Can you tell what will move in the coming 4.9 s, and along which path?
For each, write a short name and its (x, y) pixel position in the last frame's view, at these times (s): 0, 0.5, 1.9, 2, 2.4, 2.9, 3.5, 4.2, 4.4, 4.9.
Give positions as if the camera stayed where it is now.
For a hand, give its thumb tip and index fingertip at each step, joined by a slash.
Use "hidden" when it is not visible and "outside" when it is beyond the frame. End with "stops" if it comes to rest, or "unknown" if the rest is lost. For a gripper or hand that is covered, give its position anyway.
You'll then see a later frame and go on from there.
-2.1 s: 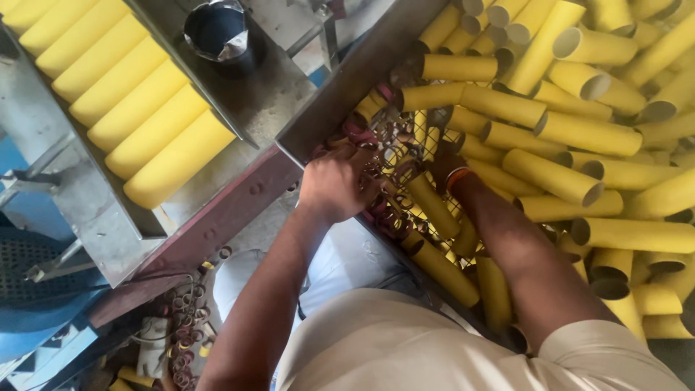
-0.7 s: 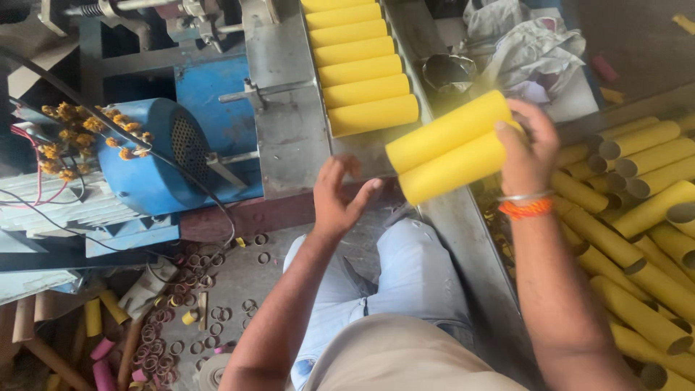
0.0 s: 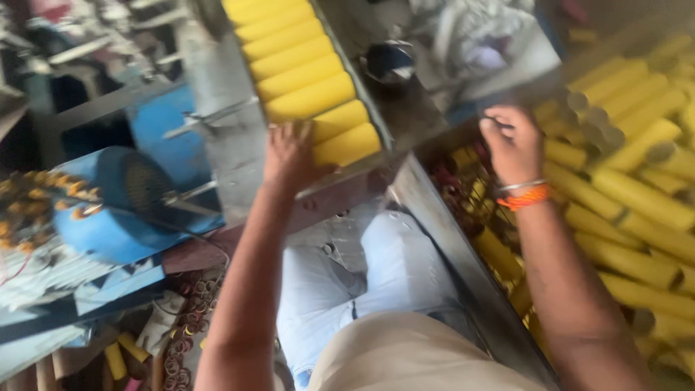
pair of yellow cardboard tubes: (337, 136) (277, 52) stops
pair of yellow cardboard tubes: hidden (501, 274) (531, 133) (498, 114) (337, 131) (336, 139) (301, 105) stops
pair of yellow cardboard tubes: hidden hidden hidden hidden hidden hidden hidden (527, 221) (546, 167) (425, 150)
left hand: (340, 171)/(309, 116) (474, 208)/(472, 169) (414, 224)/(411, 221) (387, 219)/(376, 219) (336, 182)/(288, 135) (339, 184)/(309, 120) (464, 211)/(463, 180) (463, 208)/(466, 180) (456, 227)/(456, 217) (323, 219)/(319, 216)
right hand: (487, 125)/(490, 116) (475, 217)/(479, 210) (598, 139)/(598, 127) (560, 118)/(560, 111) (377, 94)/(373, 71) (497, 147)/(501, 135) (493, 228)/(504, 218) (559, 215)/(548, 201) (610, 174)/(607, 160) (489, 137)/(490, 119)

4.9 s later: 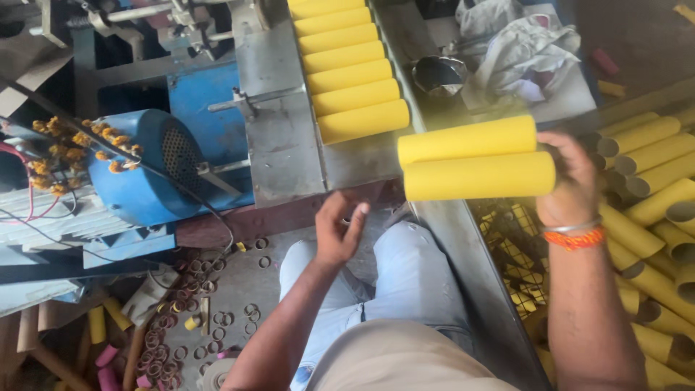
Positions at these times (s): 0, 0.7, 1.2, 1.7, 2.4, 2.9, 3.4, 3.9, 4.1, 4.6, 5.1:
pair of yellow cardboard tubes: (474, 159) (376, 143) (343, 54) stops
pair of yellow cardboard tubes: hidden hidden hidden (542, 276) (538, 223) (576, 164) (367, 132) (380, 137) (358, 110) stops
left hand: (365, 207)/(361, 204) (373, 179)/(356, 117) (465, 205)/(471, 160) (485, 228)/(489, 201) (488, 227)/(485, 205) (463, 235)/(452, 234) (385, 173)/(360, 102) (381, 173)/(368, 110) (457, 200)/(461, 152) (488, 224)/(493, 194) (494, 223)/(490, 202)
right hand: (536, 157)/(539, 141) (434, 131)/(428, 118) (553, 263)/(554, 256) (561, 273)/(579, 268) (553, 234)/(554, 229) (649, 172)/(657, 169) (404, 107)/(399, 93) (548, 204)/(550, 198) (538, 254)/(534, 249) (461, 245)/(464, 237) (512, 212)/(507, 213)

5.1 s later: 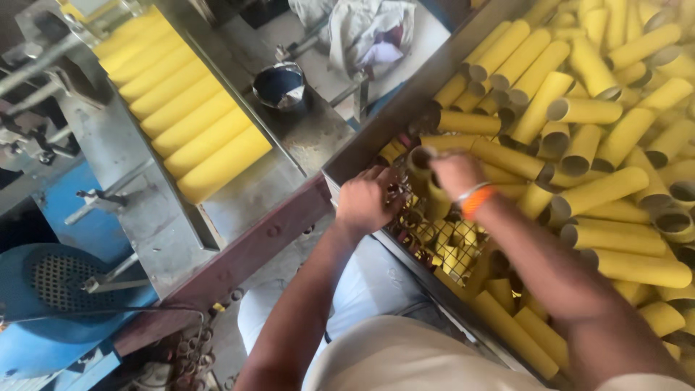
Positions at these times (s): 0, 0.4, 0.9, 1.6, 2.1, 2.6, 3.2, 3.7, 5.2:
pair of yellow cardboard tubes: (430, 185) (430, 111) (294, 170) (267, 166) (227, 152) stops
pair of yellow cardboard tubes: hidden hidden hidden hidden hidden hidden (485, 222) (363, 147) (209, 158)
left hand: (407, 195)/(397, 176) (360, 215)/(353, 205) (196, 237)/(189, 238) (284, 209)/(238, 149) (420, 212)/(409, 172) (411, 216)/(402, 189) (435, 209)/(424, 170) (296, 245)/(284, 240) (408, 211)/(392, 192)
right hand: (436, 165)/(433, 167) (498, 94)/(492, 83) (329, 135)/(327, 126) (408, 123)/(401, 116) (499, 199)/(502, 185) (488, 189)/(480, 184) (481, 182)/(473, 180) (419, 108)/(416, 85) (455, 170)/(474, 142)

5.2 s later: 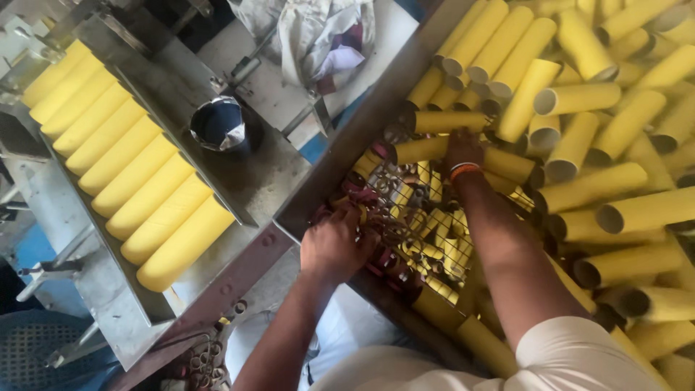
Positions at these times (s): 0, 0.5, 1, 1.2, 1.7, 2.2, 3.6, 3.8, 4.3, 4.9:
yellow cardboard tube: hidden hidden (378, 217) (312, 215) (219, 215) (126, 172) stops
yellow cardboard tube: hidden hidden (387, 263) (323, 251) (325, 205) (274, 244) (148, 211) stops
pair of yellow cardboard tubes: hidden hidden hidden hidden hidden hidden hidden hidden (458, 170) (185, 218)
left hand: (375, 237)/(357, 215) (376, 229)/(360, 206) (354, 303)/(304, 240) (293, 299)/(240, 258) (218, 251)/(175, 228) (295, 276)/(258, 228) (369, 238)/(359, 216) (372, 236)/(361, 216) (375, 256)/(369, 239) (218, 257)/(127, 203)
right hand: (436, 163)/(453, 129) (434, 223)/(436, 204) (428, 240)/(412, 200) (327, 228)/(330, 197) (353, 177)/(356, 149) (281, 249)/(276, 215) (482, 207)/(493, 179) (488, 197)/(497, 170) (499, 148)/(518, 116) (190, 191)/(175, 176)

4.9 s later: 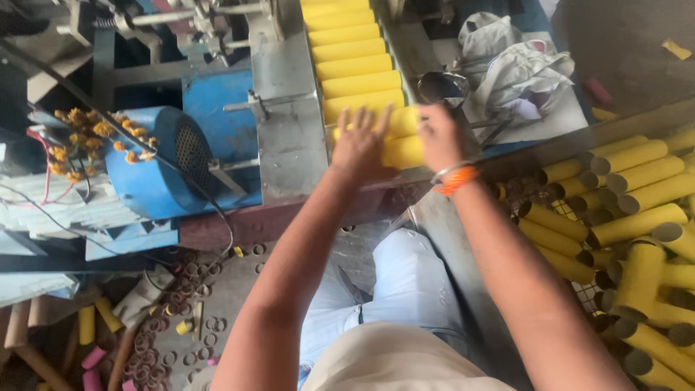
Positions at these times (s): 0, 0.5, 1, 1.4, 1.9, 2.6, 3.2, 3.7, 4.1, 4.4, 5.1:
pair of yellow cardboard tubes: (384, 139) (382, 148) (377, 108) stops
pair of yellow cardboard tubes: hidden hidden (554, 265) (557, 267) (615, 208) (383, 149) (379, 128) stops
pair of yellow cardboard tubes: hidden hidden hidden hidden hidden hidden hidden hidden hidden (582, 236) (458, 183)
left hand: (398, 177)/(390, 101) (442, 196)/(440, 145) (504, 233)/(504, 210) (512, 236)/(504, 215) (509, 273)/(502, 265) (389, 184)/(367, 125) (473, 224)/(469, 182) (500, 249)/(501, 221) (503, 244)/(505, 222) (500, 268)/(497, 256) (399, 265)/(390, 254)
right hand: (419, 123)/(420, 108) (541, 245)/(545, 242) (510, 264)/(519, 232) (517, 247)/(520, 237) (689, 222)/(685, 212) (430, 141)/(419, 119) (535, 275)/(540, 270) (473, 280)/(452, 255) (471, 291)/(468, 287) (630, 248)/(634, 235) (513, 174)/(521, 152)

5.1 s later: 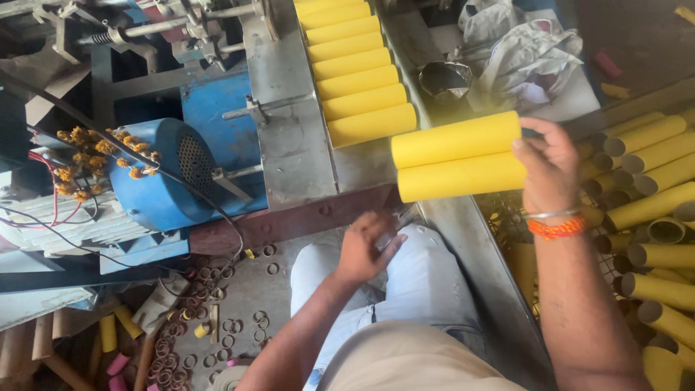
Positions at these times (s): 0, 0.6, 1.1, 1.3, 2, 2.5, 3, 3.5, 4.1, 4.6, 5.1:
pair of yellow cardboard tubes: (459, 156) (397, 141) (373, 118) stops
pair of yellow cardboard tubes: hidden hidden hidden hidden (535, 238) (599, 177) (431, 153) (381, 148) (367, 139) stops
pair of yellow cardboard tubes: hidden hidden hidden hidden hidden hidden hidden hidden (672, 323) (649, 326) (574, 244)
left hand: (405, 241)/(395, 231) (398, 170)/(378, 118) (526, 238)/(531, 201) (506, 243)/(507, 218) (508, 233)/(500, 210) (459, 215)/(459, 212) (389, 208)/(365, 185) (384, 182)/(365, 127) (499, 261)/(507, 224) (496, 256)/(501, 228) (505, 250)/(505, 223)
right hand: (514, 144)/(521, 121) (476, 150)/(477, 138) (526, 272)/(539, 254) (514, 258)/(518, 241) (537, 216)/(536, 211) (671, 183)/(674, 174) (482, 133)/(485, 116) (458, 151)/(461, 141) (599, 305)/(600, 285) (589, 310)/(592, 304) (637, 249)/(636, 242)

